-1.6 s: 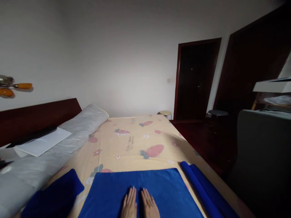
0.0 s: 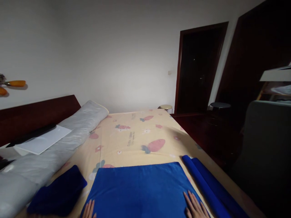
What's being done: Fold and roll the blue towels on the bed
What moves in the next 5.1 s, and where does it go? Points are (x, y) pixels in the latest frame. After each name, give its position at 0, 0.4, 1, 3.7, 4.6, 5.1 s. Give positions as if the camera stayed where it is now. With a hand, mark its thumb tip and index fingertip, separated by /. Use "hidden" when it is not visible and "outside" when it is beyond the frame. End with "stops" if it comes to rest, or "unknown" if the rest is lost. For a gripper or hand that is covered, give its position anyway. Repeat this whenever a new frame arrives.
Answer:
blue towel: (141, 194) (141, 194) (141, 194) (140, 198) (139, 205) (139, 206)
right hand: (185, 209)/(183, 193) (179, 205)/(176, 189) (167, 190)/(167, 178) (133, 191)/(134, 186) unknown

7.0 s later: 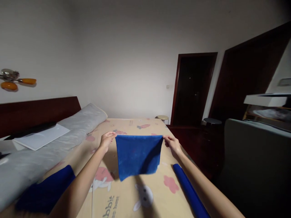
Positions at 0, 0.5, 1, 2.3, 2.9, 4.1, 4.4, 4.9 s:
blue towel: (139, 156) (141, 192) (141, 198) stops
left hand: (119, 135)/(115, 135) outside/(114, 216) outside (133, 214)/(133, 198) (135, 213)/(136, 197) (131, 173)/(130, 165) (139, 191)/(141, 180) outside/(141, 209)
right hand: (162, 135)/(164, 141) (165, 208)/outside outside (146, 216)/(145, 200) (146, 214)/(144, 199) (147, 174)/(148, 167) (142, 189)/(141, 180) outside/(146, 206)

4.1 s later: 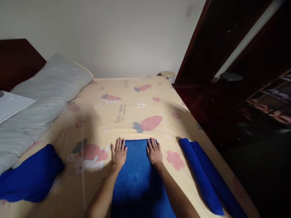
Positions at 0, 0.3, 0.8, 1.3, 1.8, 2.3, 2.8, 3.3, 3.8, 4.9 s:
blue towel: (138, 179) (138, 179) (138, 179) (138, 179) (139, 176) (139, 175) (139, 174) stops
left hand: (127, 148)/(126, 140) (137, 167)/(139, 157) (135, 205)/(139, 192) outside/(121, 209) (112, 204)/(114, 201) (113, 203)/(113, 200) (112, 199)/(112, 201) (113, 196)/(112, 197) (112, 196)/(112, 197) (112, 201)/(119, 193)
right hand: (147, 148)/(147, 140) (140, 164)/(139, 155) (149, 199)/(144, 187) outside/(164, 206) (170, 205)/(168, 199) (171, 205)/(170, 203) (169, 197)/(167, 194) outside/(122, 208) outside/(136, 205) (168, 202)/(162, 191)

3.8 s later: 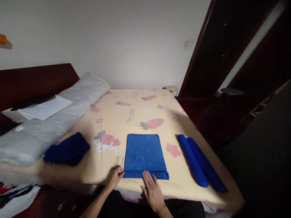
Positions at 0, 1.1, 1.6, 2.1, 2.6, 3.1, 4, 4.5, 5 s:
left hand: (123, 172)/(123, 173) (123, 175)/(128, 171) (121, 173)/(127, 174) (121, 176)/(125, 175) (132, 180)/(137, 177) (131, 179)/(134, 172) (128, 175)/(131, 164) (135, 169)/(137, 160) (124, 181)/(133, 173)
right hand: (143, 186)/(142, 174) (167, 181)/(162, 172) (170, 178)/(164, 174) (169, 180)/(165, 174) (154, 185)/(147, 176) (159, 185)/(155, 177) (161, 177)/(162, 167) (154, 170)/(153, 163) (165, 181)/(161, 173)

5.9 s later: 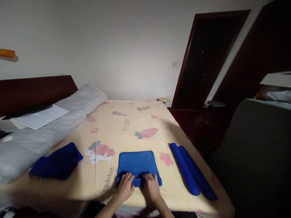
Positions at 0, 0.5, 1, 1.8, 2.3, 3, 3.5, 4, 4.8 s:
blue towel: (138, 169) (137, 169) (137, 169) (137, 166) (137, 170) (136, 171) (137, 170) (136, 174) (136, 175)
left hand: (130, 184)/(134, 178) (122, 178)/(125, 171) (125, 179)/(126, 170) (122, 181)/(128, 175) (131, 180)/(134, 175) (119, 179)/(123, 173) (120, 186)/(129, 178) (127, 181)/(131, 173) (128, 186)/(132, 177)
right hand: (147, 183)/(141, 177) (151, 178)/(151, 170) (152, 173)/(152, 166) (154, 179)/(150, 176) (143, 181)/(138, 177) (153, 177)/(153, 168) (152, 181)/(148, 174) (143, 180)/(138, 172) (144, 182)/(141, 176)

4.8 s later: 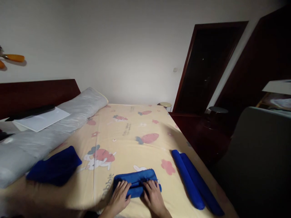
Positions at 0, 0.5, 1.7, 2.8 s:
left hand: (127, 195)/(131, 185) (121, 192)/(124, 183) (118, 201)/(128, 189) (118, 193)/(123, 177)
right hand: (144, 191)/(142, 185) (149, 183)/(148, 178) (154, 193)/(149, 183) (150, 189)/(147, 174)

